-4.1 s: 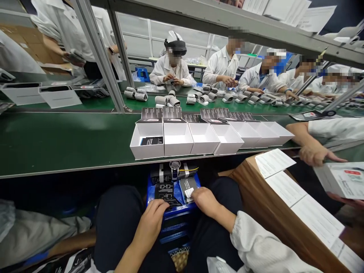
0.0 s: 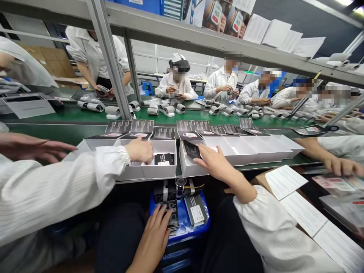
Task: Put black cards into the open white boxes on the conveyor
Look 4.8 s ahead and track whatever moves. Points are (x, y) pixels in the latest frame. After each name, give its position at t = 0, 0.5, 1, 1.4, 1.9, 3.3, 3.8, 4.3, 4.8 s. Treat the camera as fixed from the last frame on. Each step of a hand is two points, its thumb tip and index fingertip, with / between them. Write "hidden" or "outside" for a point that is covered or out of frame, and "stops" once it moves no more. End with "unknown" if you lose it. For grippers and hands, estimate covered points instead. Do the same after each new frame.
open white box: (192, 161) (192, 161) (192, 161) (192, 161) (192, 161) (110, 160) (100, 168) stops
open white box: (219, 147) (219, 147) (219, 147) (219, 147) (219, 147) (147, 158) (140, 161) stops
open white box: (239, 149) (239, 149) (239, 149) (239, 149) (239, 149) (178, 157) (173, 159) stops
open white box: (259, 149) (259, 149) (259, 149) (259, 149) (259, 149) (211, 158) (203, 160) stops
open white box: (277, 147) (277, 147) (277, 147) (277, 147) (277, 147) (237, 154) (228, 157) stops
black card set: (192, 150) (113, 164) stops
black card set: (195, 210) (195, 210) (195, 210) (196, 208) (208, 189) (148, 159) stops
black card set: hidden hidden hidden hidden hidden (204, 210) (198, 211) (177, 200) (171, 158)
left hand: (164, 228)/(172, 211) (160, 230)/(172, 217) (164, 224)/(175, 213) (168, 240)/(180, 229) (199, 213)/(200, 201) (137, 176)/(129, 164) (156, 235)/(173, 220) (170, 218)/(170, 208) (156, 235)/(171, 215)
right hand: (196, 158)/(194, 147) (203, 181)/(196, 177) (198, 197)/(201, 198) (201, 218)/(201, 221) (229, 193)/(216, 186) (214, 168)/(212, 155) (202, 217)/(202, 222) (194, 204)/(181, 197) (196, 218)/(196, 212)

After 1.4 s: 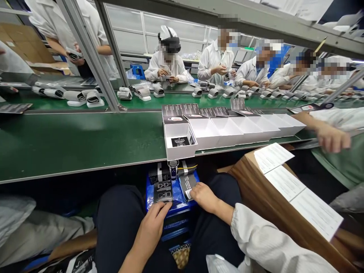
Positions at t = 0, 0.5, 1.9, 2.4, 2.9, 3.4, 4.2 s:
open white box: (180, 140) (180, 140) (89, 144) (78, 152) stops
open white box: (205, 133) (205, 133) (132, 141) (126, 145) stops
open white box: (227, 132) (227, 132) (164, 139) (160, 142) stops
open white box: (248, 130) (248, 130) (194, 137) (186, 139) stops
open white box: (267, 127) (267, 127) (222, 132) (212, 136) stops
black card set: (188, 187) (193, 167) (136, 144) stops
black card set: hidden hidden (192, 186) (189, 189) (161, 178) (159, 141) (159, 141)
black card set: hidden hidden hidden hidden hidden (187, 188) (192, 159)
left hand: (160, 213)/(172, 203) (184, 188)/(184, 177) (123, 160)/(115, 149) (152, 210)/(167, 197) (156, 194)/(154, 185) (152, 210)/(166, 193) (172, 192)/(174, 184)
right hand: (192, 194)/(193, 196) (212, 169)/(200, 163) (203, 149)/(200, 136) (194, 193)/(194, 197) (179, 181)/(166, 175) (187, 195)/(188, 189) (204, 161)/(192, 154)

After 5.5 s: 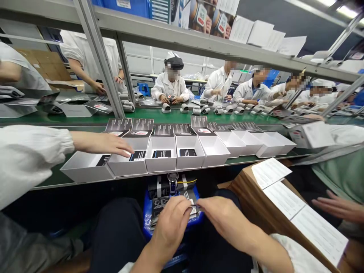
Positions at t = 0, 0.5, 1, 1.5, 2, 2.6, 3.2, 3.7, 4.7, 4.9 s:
open white box: (214, 150) (214, 150) (214, 150) (214, 150) (198, 142) (113, 157) (87, 164) stops
open white box: (233, 144) (233, 144) (233, 144) (233, 144) (233, 144) (158, 153) (127, 163) stops
open white box: (250, 142) (250, 142) (250, 142) (250, 142) (250, 142) (185, 152) (162, 158) stops
open white box: (267, 144) (267, 144) (267, 144) (267, 144) (267, 144) (209, 152) (191, 156) stops
open white box: (283, 143) (283, 143) (283, 143) (283, 143) (271, 138) (234, 144) (210, 152) stops
black card set: (193, 205) (198, 149) (198, 149) (198, 149) (198, 149) (128, 157) (100, 163) stops
black card set: hidden (187, 199) (187, 201) (220, 137) (215, 140) (157, 159) (137, 160) stops
black card set: hidden hidden hidden hidden hidden (188, 202) (188, 202) (187, 199) (166, 156) (166, 156)
left hand: (187, 207)/(192, 199) (149, 224)/(165, 210) (151, 219)/(165, 212) (195, 185)/(201, 173) (209, 154)/(215, 144) (143, 170)/(138, 169) (151, 228)/(165, 209) (158, 222)/(171, 214) (153, 227)/(165, 214) (155, 223)/(170, 213)
right hand: (203, 206)/(195, 206) (196, 187)/(195, 187) (191, 210)/(192, 213) (230, 150)/(221, 144) (263, 134)/(263, 127) (212, 166)/(213, 159) (192, 212)/(188, 205) (186, 212)/(188, 217) (193, 210)/(192, 215) (189, 210)/(193, 213)

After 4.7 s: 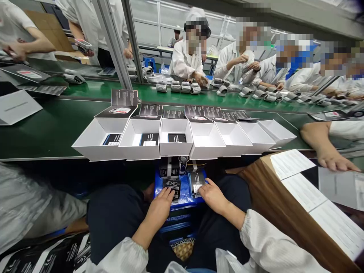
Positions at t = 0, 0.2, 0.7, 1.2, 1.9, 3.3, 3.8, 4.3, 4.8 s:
black card set: (196, 183) (196, 183) (205, 132) (203, 142) (203, 142) hidden hidden hidden hidden
black card set: hidden hidden (198, 184) (197, 182) (211, 196) (211, 142) stops
black card set: hidden hidden hidden hidden (206, 182) (226, 189) (241, 132) (243, 133) (245, 134)
left hand: (163, 201)/(174, 191) (166, 198)/(179, 191) (176, 180)/(178, 170) (164, 201)/(173, 192) (206, 206)/(215, 200) (217, 201)/(232, 195) (174, 198)/(179, 189) (167, 203)/(176, 189) (167, 206)/(179, 197)
right hand: (201, 191)/(200, 195) (198, 190)/(200, 193) (226, 145)/(214, 136) (201, 192)/(197, 193) (217, 200)/(206, 195) (235, 194)/(220, 188) (243, 143)/(236, 132) (213, 177)/(213, 180) (199, 192)/(200, 191)

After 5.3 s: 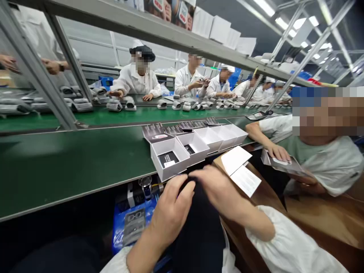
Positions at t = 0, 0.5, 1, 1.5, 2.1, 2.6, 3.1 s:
open white box: (169, 158) (164, 144) (130, 151) outside outside outside outside
open white box: (193, 148) (188, 143) (163, 148) (72, 174) (73, 178) (73, 178) (68, 181)
open white box: (210, 140) (208, 139) (185, 144) (122, 163) (123, 164) (123, 164) (120, 168)
open white box: (224, 136) (224, 135) (205, 140) (156, 156) (159, 154) (159, 154) (155, 159)
open white box: (237, 133) (237, 131) (222, 136) (183, 149) (184, 149) (184, 149) (179, 152)
black card set: (168, 159) (163, 146) (138, 150) (97, 165) (20, 192) (20, 192) outside
black card set: (189, 149) (183, 142) (161, 149) (83, 174) (84, 175) (84, 175) (79, 178)
black card set: (191, 177) (205, 137) (184, 144) (124, 164) (127, 165) (127, 165) (121, 168)
black card set: hidden hidden (166, 204) (166, 204) (167, 209) (131, 180) (144, 162)
left hand: (187, 193)/(194, 182) (180, 151)/(180, 148) (155, 157)/(153, 158) (51, 196)/(47, 187) (128, 255)/(148, 235) (118, 219)/(113, 208) (59, 196)/(50, 180)
right hand: (204, 178)/(190, 173) (230, 133)/(229, 127) (214, 137)/(217, 146) (163, 159)/(166, 147) (173, 213)/(174, 217) (154, 179)/(137, 175) (182, 161)/(182, 157)

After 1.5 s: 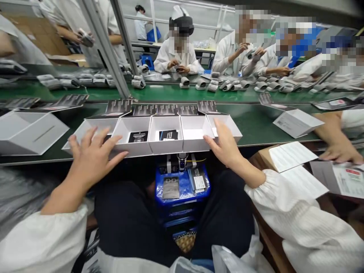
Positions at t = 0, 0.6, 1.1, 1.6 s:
open white box: (91, 136) (90, 142) (90, 142) (82, 143)
open white box: (226, 130) (225, 131) (225, 131) (218, 133)
black card set: (147, 132) (103, 141) (103, 141) (90, 142)
black card set: (197, 180) (197, 181) (182, 149) (185, 136)
left hand: (122, 148)/(119, 142) (166, 205)/(180, 196) (173, 178)/(177, 168) (125, 149)/(120, 137)
right hand: (206, 136)/(208, 125) (202, 187)/(203, 190) (204, 153)/(188, 145) (222, 142)/(221, 139)

